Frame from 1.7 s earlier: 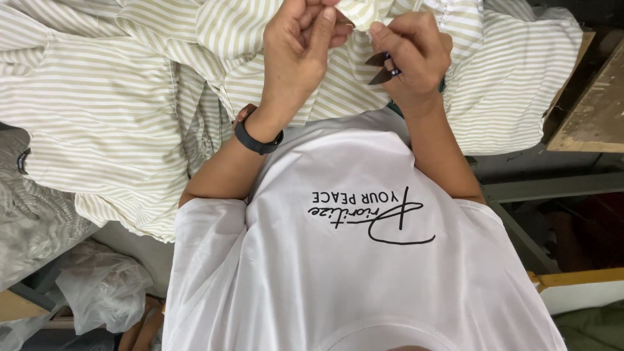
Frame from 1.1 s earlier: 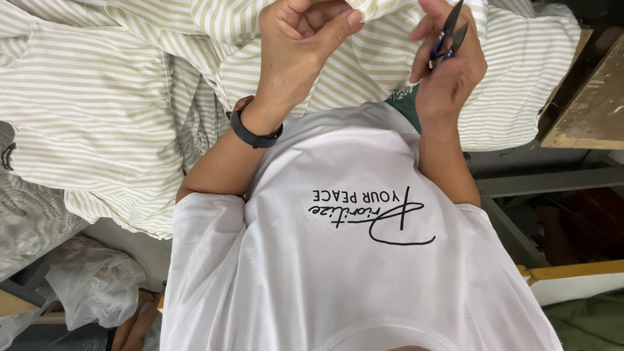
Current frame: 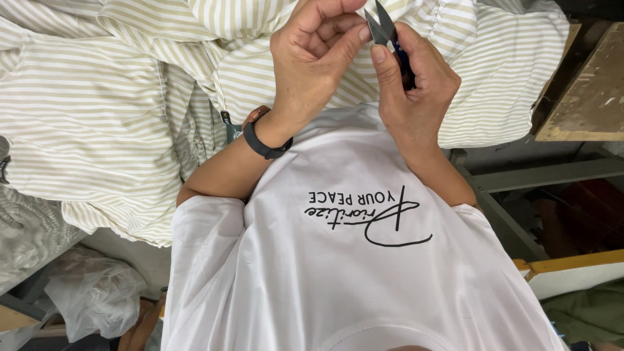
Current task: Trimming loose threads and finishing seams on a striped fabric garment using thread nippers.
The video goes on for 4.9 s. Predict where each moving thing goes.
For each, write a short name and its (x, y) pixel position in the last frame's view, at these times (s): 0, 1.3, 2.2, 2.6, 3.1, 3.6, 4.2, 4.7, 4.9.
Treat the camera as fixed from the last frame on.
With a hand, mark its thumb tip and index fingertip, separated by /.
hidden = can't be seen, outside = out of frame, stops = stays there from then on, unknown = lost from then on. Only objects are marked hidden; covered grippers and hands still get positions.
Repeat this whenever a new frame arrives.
blue-handled thread nippers: (393, 46) (413, 47) (397, 43) (399, 35) (387, 35) (401, 32) (399, 28) (421, 28) (416, 26)
beige and white striped garment: (349, 60) (354, 66) (357, 72) (358, 73) (358, 72) (361, 73) (360, 74) (358, 67) (355, 65)
left hand: (368, 31)/(359, 5) (367, 33)/(360, 9) (356, 40)/(364, 18) (356, 39)/(360, 16) (355, 40)/(359, 20) (355, 42)/(363, 16) (357, 38)/(356, 17) (369, 37)/(357, 19) (364, 32)/(351, 15)
right hand: (380, 48)/(386, 27) (384, 33)/(382, 32) (377, 33)/(386, 49) (381, 34)/(384, 38) (380, 36)/(384, 47) (384, 38)/(386, 44) (382, 29)/(402, 46) (394, 10)/(405, 26) (382, 25)/(389, 26)

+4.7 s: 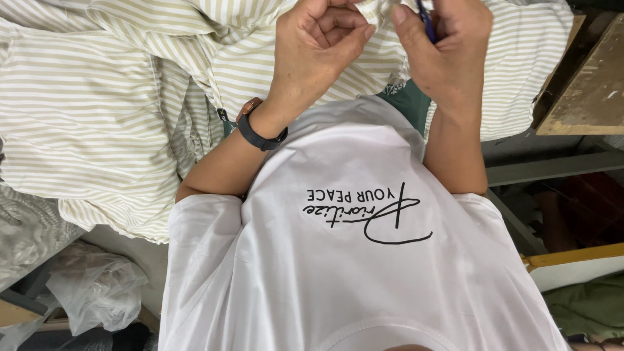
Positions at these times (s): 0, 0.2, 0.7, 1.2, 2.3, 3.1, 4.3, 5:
blue-handled thread nippers: (426, 20) (421, 17) (407, 42) (399, 36) (399, 39) (419, 32) (415, 30) (410, 30)
left hand: (372, 29)/(361, 10) (368, 24)/(354, 6) (366, 17)/(347, 10) (365, 17)/(354, 1) (373, 19)/(360, 3) (370, 24)/(360, 10) (371, 32)/(365, 16) (364, 29)/(366, 11)
right hand: (399, 0)/(409, 18) (386, 16)/(393, 17) (384, 39)/(385, 22) (376, 41)/(390, 12) (379, 39)/(382, 25) (386, 24)/(387, 24) (388, 35)/(386, 40) (389, 27)/(391, 39)

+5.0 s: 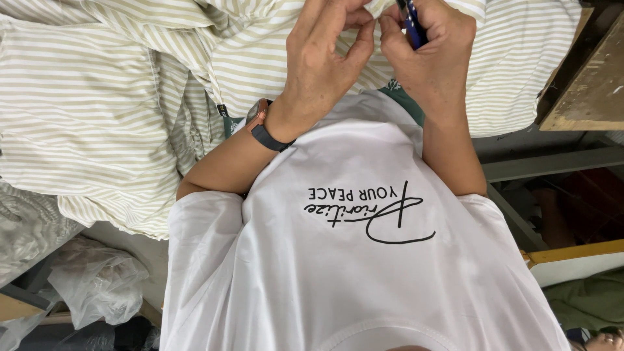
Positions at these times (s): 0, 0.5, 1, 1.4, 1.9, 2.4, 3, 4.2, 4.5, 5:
blue-handled thread nippers: (412, 22) (431, 16) (432, 15) (444, 21) (398, 46) (395, 47) (395, 44) (408, 25) (407, 22) (421, 24)
beige and white striped garment: (369, 63) (371, 61) (372, 61) (366, 55) (359, 55) (358, 54) (357, 55) (366, 60) (365, 62) (366, 56)
left hand: (364, 21)/(367, 2) (366, 30)/(371, 8) (368, 23)/(363, 16) (369, 8)/outside (370, 11)/outside (371, 9)/outside (371, 3)/outside (366, 15)/(362, 10) (357, 16)/(358, 6) (368, 17)/(358, 12)
right hand: (390, 19)/(392, 32) (399, 8)/(401, 28) (401, 13)/(410, 30) (432, 16)/(413, 21) (388, 39)/(384, 17) (386, 42)/(385, 13) (384, 37)/(384, 9) (378, 16)/(380, 19) (386, 15)/(388, 28) outside/(415, 20)

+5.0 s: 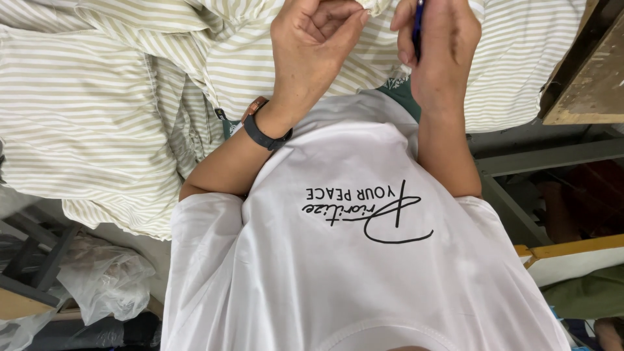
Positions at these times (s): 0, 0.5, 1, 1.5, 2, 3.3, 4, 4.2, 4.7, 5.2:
blue-handled thread nippers: (418, 21) (410, 40) (397, 34) (399, 30) (411, 29) (414, 22) (410, 22) (407, 22) (416, 20) (405, 20)
left hand: (364, 14)/(354, 10) (367, 8)/outside (367, 13)/outside (368, 12)/(359, 5) (359, 20)/(366, 4) (365, 14)/(362, 12) stops
right hand: outside/(413, 16) (389, 36)/outside (386, 32)/outside (391, 30)/(394, 1) (385, 15)/(386, 27) (383, 11)/(384, 25) (385, 12)/(393, 31) (384, 11)/(408, 34) (391, 13)/(396, 26) (387, 10)/(402, 28)

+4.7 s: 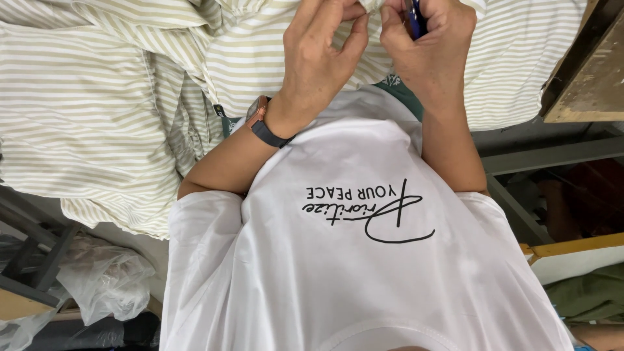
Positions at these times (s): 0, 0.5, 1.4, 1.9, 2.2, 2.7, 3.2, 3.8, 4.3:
blue-handled thread nippers: (415, 18) (405, 17) (403, 27) (400, 25) (424, 6) (405, 23) (407, 20) (408, 16) (442, 7)
left hand: (354, 18)/(359, 7) (354, 18)/(361, 7) (368, 9)/(362, 8) (367, 14)/(363, 11) (365, 13)/(362, 11) (353, 22)/(362, 10) (352, 17)/(360, 7) (352, 21)/(359, 13) (355, 23)/(360, 9)
right hand: (391, 10)/(395, 24) (387, 8)/(402, 26) (393, 29)/(393, 11) (390, 23)/(391, 17) (427, 11)/(429, 21) (380, 10)/(397, 37) (383, 9)/(409, 38) (384, 11)/(392, 28) (414, 3)/(423, 23)

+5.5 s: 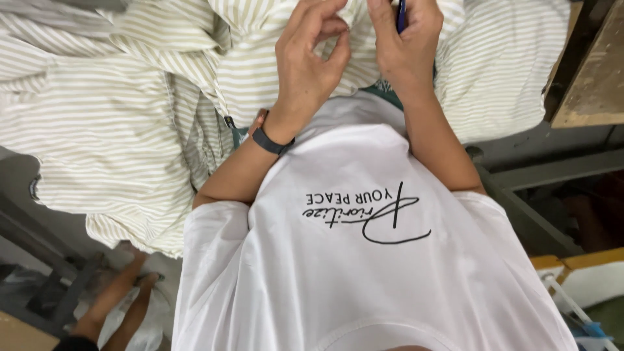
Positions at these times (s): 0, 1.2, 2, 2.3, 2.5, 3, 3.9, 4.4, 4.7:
blue-handled thread nippers: (402, 16) (368, 90) (370, 27) (366, 13) (369, 8) (373, 12) (382, 12) outside outside
beige and white striped garment: (357, 51) (333, 100) (333, 43) (334, 32) (338, 27) (341, 31) (341, 35) (341, 31) (345, 38)
left hand: (340, 31)/(345, 4) (332, 63)/(324, 47) (339, 1)/outside outside outside outside outside outside (348, 5)/outside
right hand: outside/(390, 16) (351, 92)/(350, 57) (353, 24)/outside (353, 13)/outside (364, 7)/outside (360, 11)/outside (369, 9)/outside outside outside

